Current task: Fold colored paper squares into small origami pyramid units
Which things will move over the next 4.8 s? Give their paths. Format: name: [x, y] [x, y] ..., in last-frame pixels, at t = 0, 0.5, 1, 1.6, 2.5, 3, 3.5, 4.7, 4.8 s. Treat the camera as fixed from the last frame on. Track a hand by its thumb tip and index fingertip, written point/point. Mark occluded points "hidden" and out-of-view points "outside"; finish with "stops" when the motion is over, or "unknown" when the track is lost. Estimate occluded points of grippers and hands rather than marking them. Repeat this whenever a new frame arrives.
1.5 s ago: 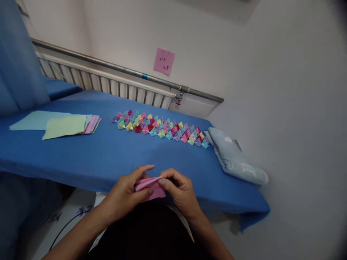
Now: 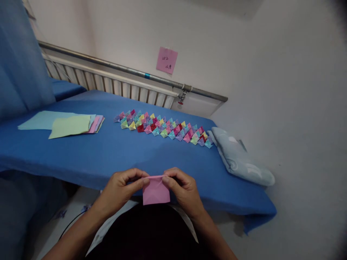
pink folded origami paper: [156, 190] [157, 189] [157, 184] [158, 192] [158, 176] [155, 174] stops
left hand: [149, 179]/[150, 181] [150, 182]/[151, 186] [140, 179]/[138, 178] [143, 186]/[146, 186] [142, 191]/[146, 189] [145, 182]/[141, 186] [145, 180]/[140, 187] [149, 181]/[145, 186] [149, 181]/[146, 186]
right hand: [164, 176]/[162, 182] [157, 187]/[157, 183] [161, 201]/[171, 174] [165, 189]/[162, 184] [171, 189]/[164, 187] [168, 188]/[158, 187] [164, 185]/[158, 186] [154, 185]/[150, 187] [152, 186]/[149, 187]

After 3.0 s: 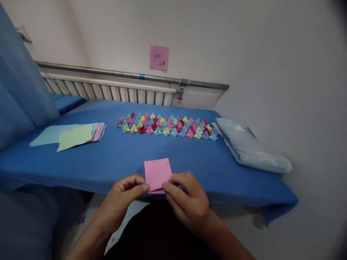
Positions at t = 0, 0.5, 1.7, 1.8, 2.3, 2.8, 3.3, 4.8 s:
pink folded origami paper: [158, 175] [156, 175] [156, 175] [157, 176] [157, 182] [157, 194] [159, 191] [156, 197]
left hand: [149, 184]/[145, 188] [149, 182]/[144, 189] [153, 182]/[150, 187] [152, 183]/[150, 188] [153, 184]/[150, 188] [150, 186]/[149, 179] [149, 186]/[149, 186] [145, 186]/[146, 189]
right hand: [172, 188]/[161, 188] [168, 185]/[161, 187] [158, 186]/[155, 188] [156, 187]/[153, 188] [156, 188]/[152, 188] [158, 183]/[155, 186] [172, 182]/[170, 178] [168, 185]/[167, 190]

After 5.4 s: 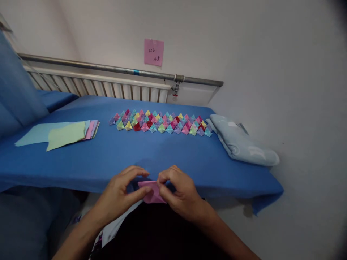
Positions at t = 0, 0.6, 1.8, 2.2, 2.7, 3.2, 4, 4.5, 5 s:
pink folded origami paper: [152, 192] [142, 178] [141, 173] [142, 171] [142, 168] [148, 169] [141, 187] [143, 192] [139, 178]
left hand: [149, 186]/[150, 178] [137, 175]/[138, 172] [141, 171]/[140, 168] [141, 170]/[141, 166] [142, 168]/[142, 165] [138, 168]/[135, 174] [142, 180]/[141, 182] [141, 176]/[139, 181] [134, 166]/[131, 175]
right hand: [161, 182]/[160, 187] [153, 189]/[154, 168] [147, 182]/[150, 187] [148, 177]/[154, 185] [143, 179]/[139, 181] [152, 177]/[155, 184] [151, 187]/[158, 192] [149, 176]/[153, 185] [151, 176]/[155, 185]

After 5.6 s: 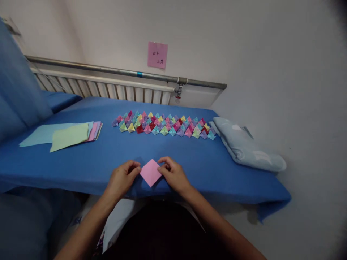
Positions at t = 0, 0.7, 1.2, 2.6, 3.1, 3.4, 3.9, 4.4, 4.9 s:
left hand: [142, 167]/[142, 168] [145, 175]/[153, 166] [147, 170]/[152, 164] [144, 164]/[142, 168] [144, 164]/[141, 170] [144, 165]/[141, 170] [143, 161]/[140, 164] [143, 175]/[153, 169] [141, 175]/[151, 169]
right hand: [159, 167]/[157, 164] [158, 175]/[152, 166] [159, 167]/[155, 166] [160, 161]/[160, 165] [160, 161]/[161, 165] [160, 162]/[162, 165] [161, 164]/[163, 163] [163, 164]/[163, 164] [158, 169]/[150, 166]

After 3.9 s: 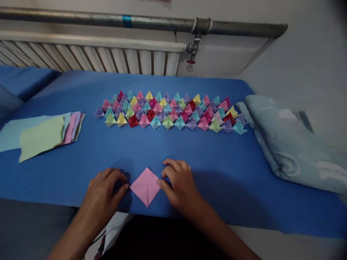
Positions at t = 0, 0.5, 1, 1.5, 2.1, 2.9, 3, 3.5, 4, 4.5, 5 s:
left hand: [132, 181]/[130, 182] [133, 201]/[148, 188] [131, 199]/[145, 187] [133, 197]/[139, 186] [133, 193]/[136, 185] [130, 187]/[134, 184] [131, 187]/[135, 184] [134, 185]/[135, 184] [135, 182]/[134, 184] [133, 181]/[129, 182] [134, 199]/[145, 185]
right hand: [159, 179]/[162, 179] [162, 179]/[163, 180] [155, 190]/[143, 187] [150, 198]/[143, 187] [147, 187]/[145, 188] [147, 184]/[146, 186] [148, 183]/[147, 186] [148, 181]/[148, 184] [148, 180]/[149, 183] [148, 181]/[143, 177] [148, 181]/[143, 176]

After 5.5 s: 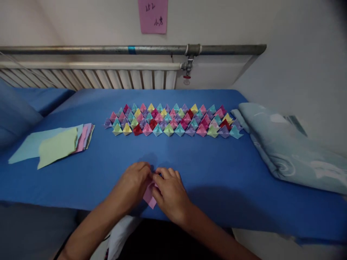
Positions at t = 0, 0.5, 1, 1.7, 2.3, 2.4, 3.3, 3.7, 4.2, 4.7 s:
pink folded origami paper: [151, 193] [154, 188] [150, 171] [159, 174] [162, 193] [161, 192] [161, 185] stops
left hand: [147, 178]/[152, 179] [146, 179]/[151, 179] [146, 177]/[141, 182] [149, 171]/[152, 172] [150, 199]/[156, 192] [149, 199]/[155, 194] [152, 186]/[149, 193] [153, 185]/[149, 193] [153, 185]/[148, 193] [153, 192]/[159, 188]
right hand: [153, 185]/[148, 179] [173, 180]/[167, 174] [157, 184]/[157, 175] [168, 175]/[165, 177] [173, 197]/[167, 191] [173, 196]/[168, 194] [172, 186]/[173, 191] [172, 186]/[174, 192] [172, 187]/[175, 192] [172, 187]/[174, 189]

